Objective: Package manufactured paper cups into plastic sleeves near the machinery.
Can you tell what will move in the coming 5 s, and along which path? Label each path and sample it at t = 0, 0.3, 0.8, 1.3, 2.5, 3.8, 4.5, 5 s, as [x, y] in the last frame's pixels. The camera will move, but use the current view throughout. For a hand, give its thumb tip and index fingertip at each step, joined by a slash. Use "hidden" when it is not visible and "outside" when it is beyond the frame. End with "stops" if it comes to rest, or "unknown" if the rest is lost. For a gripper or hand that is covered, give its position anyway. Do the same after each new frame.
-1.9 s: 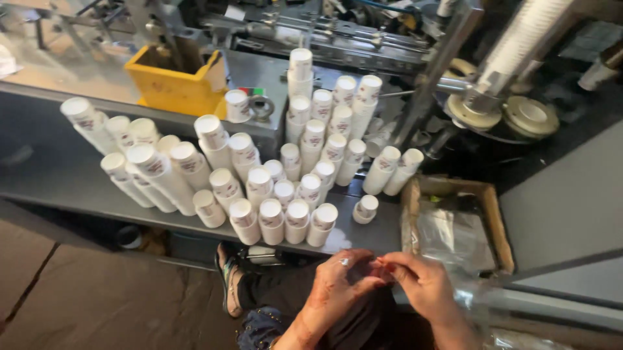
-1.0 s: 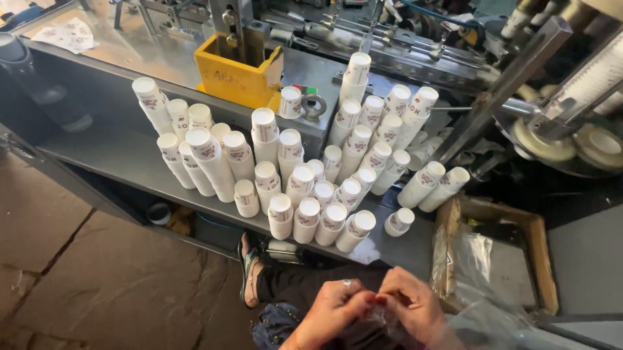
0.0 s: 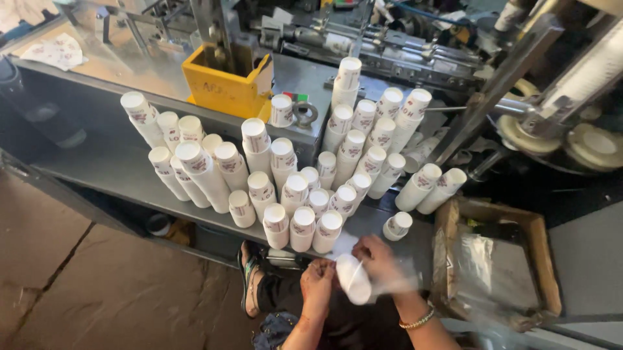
clear plastic sleeve: [389, 279] [362, 319] outside hidden hidden hidden hidden hidden
clear plastic sleeve: hidden hidden hidden [497, 330] [371, 312] [420, 312] [419, 245] [353, 303]
stack of paper cups: [353, 278] [362, 327] outside hidden hidden hidden hidden hidden
stack of paper cups: [343, 200] [343, 200] [343, 200] [343, 200] [343, 200] [343, 200] [343, 200] [353, 306]
left hand: [333, 264]/[334, 263] [344, 268]/[344, 262] [400, 349]/[394, 335] [392, 320]/[392, 321] [344, 277]/[343, 283] [349, 296]/[354, 297] [344, 241]/[348, 241] [341, 267]/[341, 261]
right hand: [355, 254]/[357, 250] [357, 285]/[354, 280] outside [501, 325]/[516, 309] [379, 284]/[375, 285] [378, 292]/[378, 308] [375, 217]/[371, 218] [359, 260]/[358, 258]

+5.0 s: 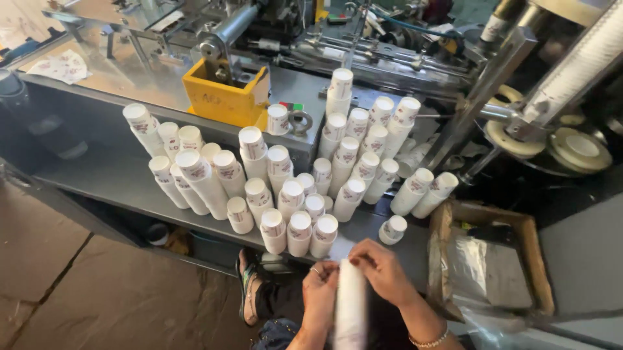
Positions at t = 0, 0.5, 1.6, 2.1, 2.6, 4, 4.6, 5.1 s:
clear plastic sleeve: [350, 303] [376, 341] hidden hidden hidden hidden hidden hidden
clear plastic sleeve: hidden hidden outside [445, 291] outside [394, 313] [414, 318] [432, 320]
stack of paper cups: [350, 306] [394, 343] hidden hidden hidden hidden hidden hidden
stack of paper cups: [349, 199] [349, 199] [349, 199] [349, 199] [349, 199] [349, 199] [375, 252] [380, 254]
left hand: [337, 268]/[337, 262] [373, 329]/[372, 315] [376, 317]/[385, 325] [367, 308]/[371, 310] outside [379, 298]/[367, 307] [397, 336]/[395, 333] [391, 309]/[396, 298]
right hand: [355, 260]/[353, 258] [392, 311]/[400, 301] outside outside outside [403, 248]/[405, 245] [385, 261]/[391, 242] [418, 310]/[415, 321]

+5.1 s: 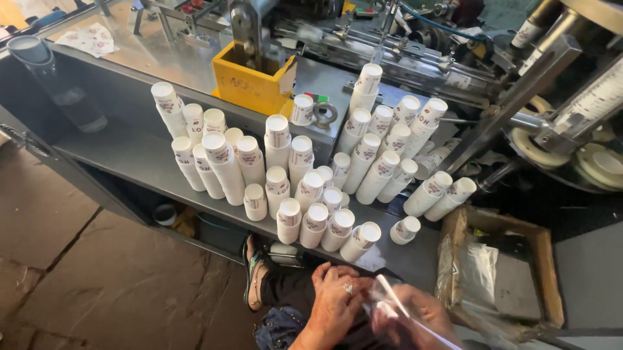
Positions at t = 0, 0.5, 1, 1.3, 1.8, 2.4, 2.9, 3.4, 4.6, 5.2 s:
clear plastic sleeve: [404, 313] [399, 317] [373, 245] [364, 309] [386, 331] hidden hidden hidden hidden hidden
stack of paper cups: [360, 242] [360, 242] [367, 256] [364, 311] [386, 333] hidden hidden hidden hidden hidden
long stack of paper cups: [594, 97] [594, 97] [594, 97] [594, 97] [594, 97] [594, 97] outside hidden [384, 253] [370, 231]
left hand: [364, 299]/[370, 288] [383, 328]/[376, 323] [341, 265]/[342, 264] [351, 270]/[352, 265] [395, 340]/[386, 329] [299, 247]/[298, 243] [294, 248]/[288, 246] [274, 253]/[285, 242] [367, 273]/[356, 250] [345, 268]/[348, 256]
right hand: [393, 304]/[388, 314] [366, 278]/[371, 282] [375, 252]/[368, 244] [368, 279]/[368, 278] [401, 326]/[405, 323] [528, 343]/[533, 336] outside outside [408, 270]/[404, 228] [376, 252]/[386, 223]

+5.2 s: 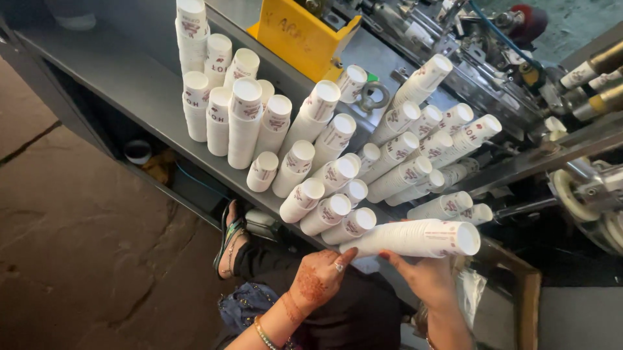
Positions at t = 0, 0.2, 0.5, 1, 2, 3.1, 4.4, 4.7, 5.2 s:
long stack of paper cups: [411, 239] [406, 239] [408, 240] [453, 233] [386, 237] [462, 175] [394, 242] [485, 207] [452, 192]
stack of paper cups: [417, 188] [417, 188] [417, 188] [417, 188] [417, 188] [417, 188] [368, 244] [374, 233] [374, 233]
stack of paper cups: [399, 179] [399, 179] [399, 179] [399, 179] [399, 179] [399, 179] [399, 179] [399, 179] [417, 213]
left hand: [342, 261]/[350, 250] [342, 268]/[362, 249] [350, 271]/[367, 254] [347, 270]/[366, 250] [341, 268]/[359, 249] [365, 271]/[373, 260] [363, 253]/[358, 266] [361, 260]/[349, 270] [365, 262]/[360, 263]
right hand: [382, 254]/[401, 227] [381, 256]/[399, 228] [381, 258]/[394, 233] [414, 242]/[436, 230] [378, 261]/[390, 242] [426, 183]/[446, 174] [377, 257]/[394, 237] [443, 214]/[459, 197] [423, 206]/[444, 192]

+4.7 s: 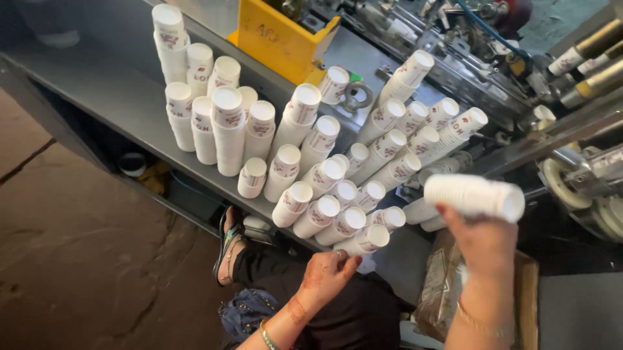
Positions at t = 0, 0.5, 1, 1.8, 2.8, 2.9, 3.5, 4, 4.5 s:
long stack of paper cups: [475, 197] [441, 184] [424, 256] [395, 238] [384, 265] [363, 249] [358, 239] [358, 239] hidden
short stack of paper cups: [252, 178] [252, 178] [252, 178] [252, 178] [252, 178] [252, 178] [248, 178] [370, 286] [377, 249]
stack of paper cups: [397, 172] [412, 207] [395, 262] [366, 242] [394, 229] [394, 229] [394, 229] [394, 229] hidden
left hand: [359, 257]/[347, 267] [363, 258]/[359, 260] [391, 276]/[386, 252] [353, 253]/[347, 254] [336, 256]/[334, 257] [297, 238]/[296, 238] [254, 197]/[235, 178] [355, 298]/[356, 265] [346, 264]/[341, 253]
right hand: [437, 206]/[452, 189] [418, 200]/[438, 185] [409, 276]/[431, 245] [378, 255]/[398, 236] [363, 271]/[380, 248] [348, 261]/[368, 243] [363, 269]/[374, 253] [364, 301]/[368, 262] [369, 261]/[388, 233]

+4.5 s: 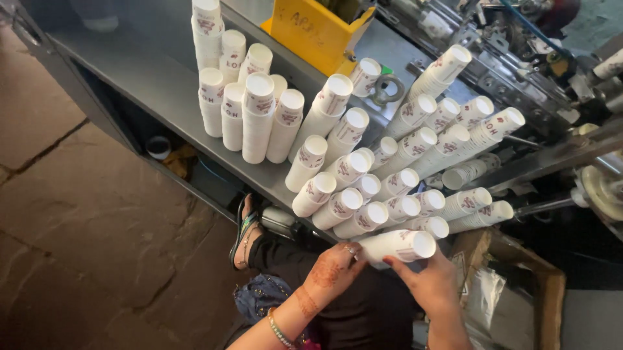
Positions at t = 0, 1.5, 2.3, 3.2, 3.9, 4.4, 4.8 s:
stack of paper cups: [307, 162] [307, 162] [305, 158] [412, 247] [393, 233] [399, 236] [456, 258]
left hand: [364, 259]/[360, 248] [396, 249]/[386, 256] [295, 182]/[288, 160] [394, 270]/[384, 239] [368, 251]/[363, 252] [376, 250]/[372, 260] [387, 259]/[379, 259]
right hand: [388, 258]/[410, 232] [441, 250]/[466, 230] [378, 262]/[390, 243] [409, 269]/[427, 231] [390, 252]/[402, 222] [391, 252]/[403, 223] [430, 268]/[451, 237]

